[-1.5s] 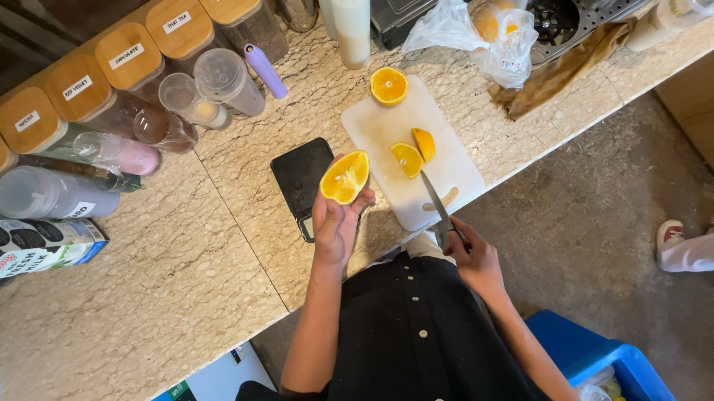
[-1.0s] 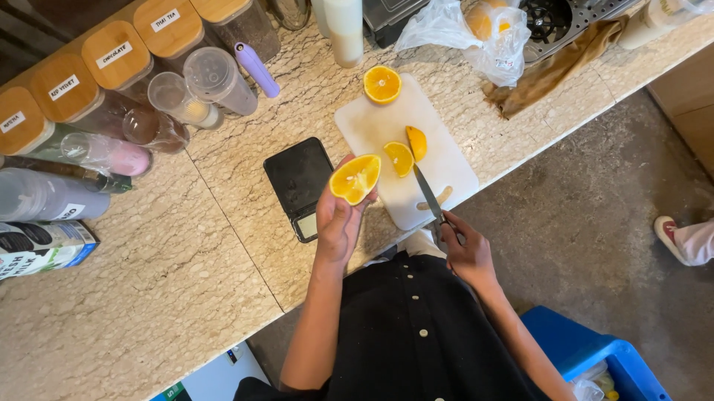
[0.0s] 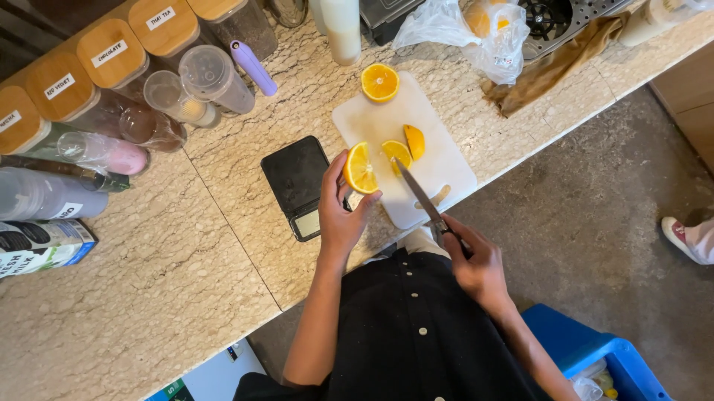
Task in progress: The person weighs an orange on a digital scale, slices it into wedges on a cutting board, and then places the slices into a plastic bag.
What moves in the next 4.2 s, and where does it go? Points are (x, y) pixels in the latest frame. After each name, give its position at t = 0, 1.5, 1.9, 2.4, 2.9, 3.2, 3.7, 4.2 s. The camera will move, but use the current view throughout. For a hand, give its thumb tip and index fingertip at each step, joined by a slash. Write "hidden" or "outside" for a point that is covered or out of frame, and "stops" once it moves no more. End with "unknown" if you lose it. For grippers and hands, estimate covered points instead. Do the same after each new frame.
kitchen knife with dark handle: (431, 209) (441, 193) (456, 183) (468, 179) (476, 113) stops
large orange wedge: (359, 168) (347, 175) (364, 181) (369, 179) (373, 180) (368, 179) (383, 175) (384, 159)
orange wedge: (414, 141) (416, 137) (422, 131) stops
left hand: (382, 192)/(344, 154) (368, 199)/(328, 167) (384, 204)/(346, 171) (381, 204)/(353, 166) (394, 208)/(358, 170) (389, 204)/(354, 168) (399, 198)/(376, 158) (398, 175)/(375, 137)
right hand: (447, 235)/(444, 216) (457, 217)/(456, 204) (472, 211)/(470, 198) (477, 206)/(480, 191) (458, 174)/(472, 144) (502, 205)/(508, 195) (473, 281)/(463, 282) (478, 148)/(493, 132)

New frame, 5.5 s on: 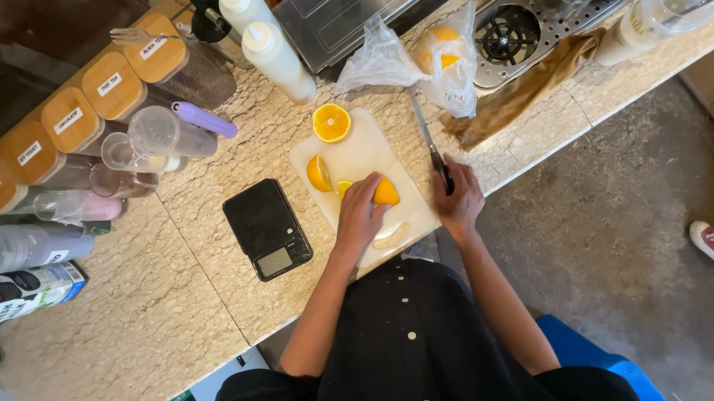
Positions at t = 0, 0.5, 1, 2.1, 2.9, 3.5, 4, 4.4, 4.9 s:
kitchen knife with dark handle: (432, 148) (428, 205) (424, 213) (398, 215) (400, 214) (398, 214) (398, 213) (402, 211) (400, 207)
right hand: (437, 173)/(448, 154) (442, 237)/(446, 212) (430, 245)/(439, 217) (404, 242)/(404, 219) (409, 240)/(407, 219) (408, 239)/(407, 217) (408, 238)/(406, 216) (412, 234)/(410, 215) (408, 232)/(408, 214)

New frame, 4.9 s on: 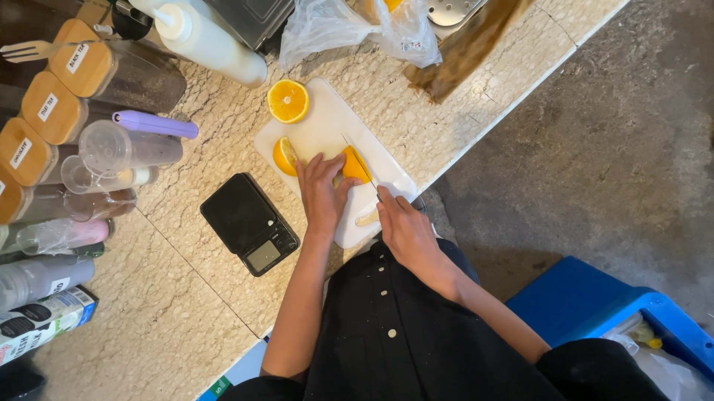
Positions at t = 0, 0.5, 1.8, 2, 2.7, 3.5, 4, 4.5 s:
kitchen knife with dark handle: (371, 182) (370, 177) (379, 202) (391, 202) (363, 208) (396, 204) (397, 203) (402, 200)
orange wedge: (354, 166) (354, 163) (344, 165) (320, 166) (291, 211) (341, 182) stops
half-moon orange slice: (303, 183) (303, 183) (303, 183) (303, 183) (303, 183) (303, 183) (307, 189) (311, 162)
half-moon orange slice: hidden hidden (357, 167) (357, 167) (324, 189) (290, 211) (309, 208) (308, 200)
left hand: (363, 180)/(344, 156) (362, 181)/(344, 156) (357, 181)/(329, 156) (333, 191)/(302, 162) (304, 234)/(267, 202) (308, 229)/(278, 198) (300, 195)/(296, 190) (303, 212)/(289, 192)
right hand: (379, 208)/(379, 188) (379, 201)/(379, 186) (391, 232)/(392, 213) (404, 230)/(404, 214) (378, 232)/(375, 214) (404, 225)/(405, 208) (404, 224)/(405, 207) (408, 224)/(411, 207)

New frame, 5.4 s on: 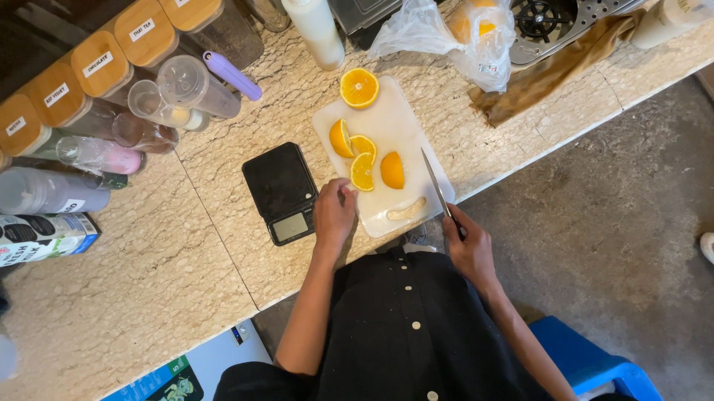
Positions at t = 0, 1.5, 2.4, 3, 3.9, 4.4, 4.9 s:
kitchen knife with dark handle: (441, 195) (413, 195) (414, 192) (411, 187) (408, 193) (407, 186) (410, 196)
left hand: (350, 192)/(348, 184) (398, 186)/(390, 164) (398, 184)/(390, 162) (399, 186)/(390, 162) (398, 188)/(388, 163) (399, 188)/(388, 159) (397, 187)/(385, 153)
right hand: (444, 219)/(445, 205) (420, 226)/(418, 199) (418, 223)/(417, 196) (419, 214)/(415, 190) (414, 215)/(412, 192) (411, 209)/(409, 184) (419, 224)/(416, 198)

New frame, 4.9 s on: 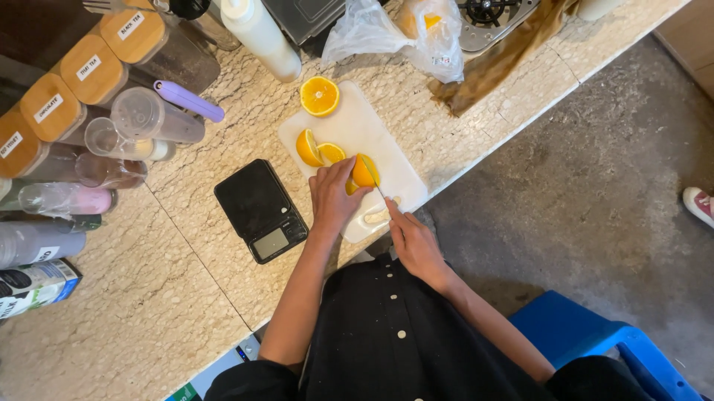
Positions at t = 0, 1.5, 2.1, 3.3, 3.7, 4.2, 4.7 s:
kitchen knife with dark handle: (383, 196) (376, 208) (416, 191) (405, 191) (397, 183) (408, 178) (395, 188)
large orange wedge: (308, 148) (308, 148) (308, 148) (281, 155) (306, 170) (324, 176) (362, 176)
orange wedge: (363, 172) (331, 173) (373, 164) (365, 163) (365, 163) (377, 154) (381, 153)
half-moon orange slice: (373, 170) (312, 198) stops
left hand: (371, 189)/(354, 157) (353, 192)/(318, 155) (385, 180)/(364, 147) (293, 182)/(261, 141) (324, 193)/(286, 157) (344, 198)/(306, 163) (378, 195)/(354, 162)
right hand: (395, 223)/(389, 198) (393, 231)/(385, 207) (425, 216)/(424, 192) (414, 222)/(411, 198) (416, 211)/(407, 187) (424, 208)/(416, 184) (409, 218)/(404, 195)

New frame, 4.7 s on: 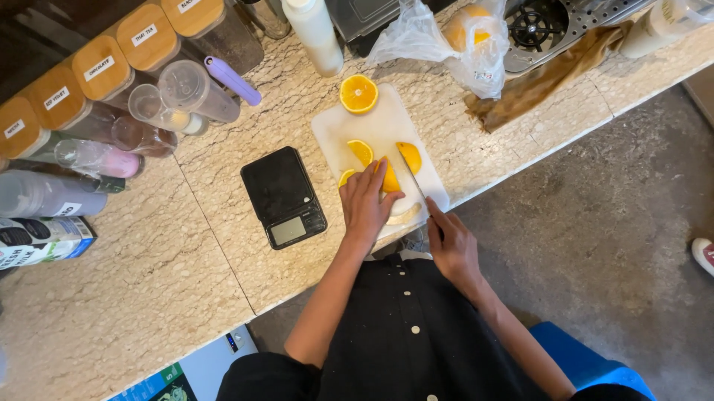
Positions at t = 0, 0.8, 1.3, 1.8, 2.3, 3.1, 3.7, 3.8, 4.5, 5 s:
kitchen knife with dark handle: (422, 192) (399, 197) (396, 197) (396, 193) (388, 184) (389, 179) (391, 188) (392, 186) (396, 189) (391, 185)
left hand: (402, 196)/(384, 161) (391, 193)/(377, 163) (384, 194)/(376, 164) (384, 193)/(375, 165) (384, 197)/(375, 166) (381, 192)/(375, 167) stops
right hand: (431, 222)/(430, 199) (409, 227)/(404, 202) (405, 227)/(400, 200) (405, 224)/(403, 203) (397, 214)/(396, 191) (399, 207)/(394, 184) (400, 217)/(396, 191) (402, 216)/(396, 191) (406, 222)/(398, 195) (403, 216)/(396, 190)

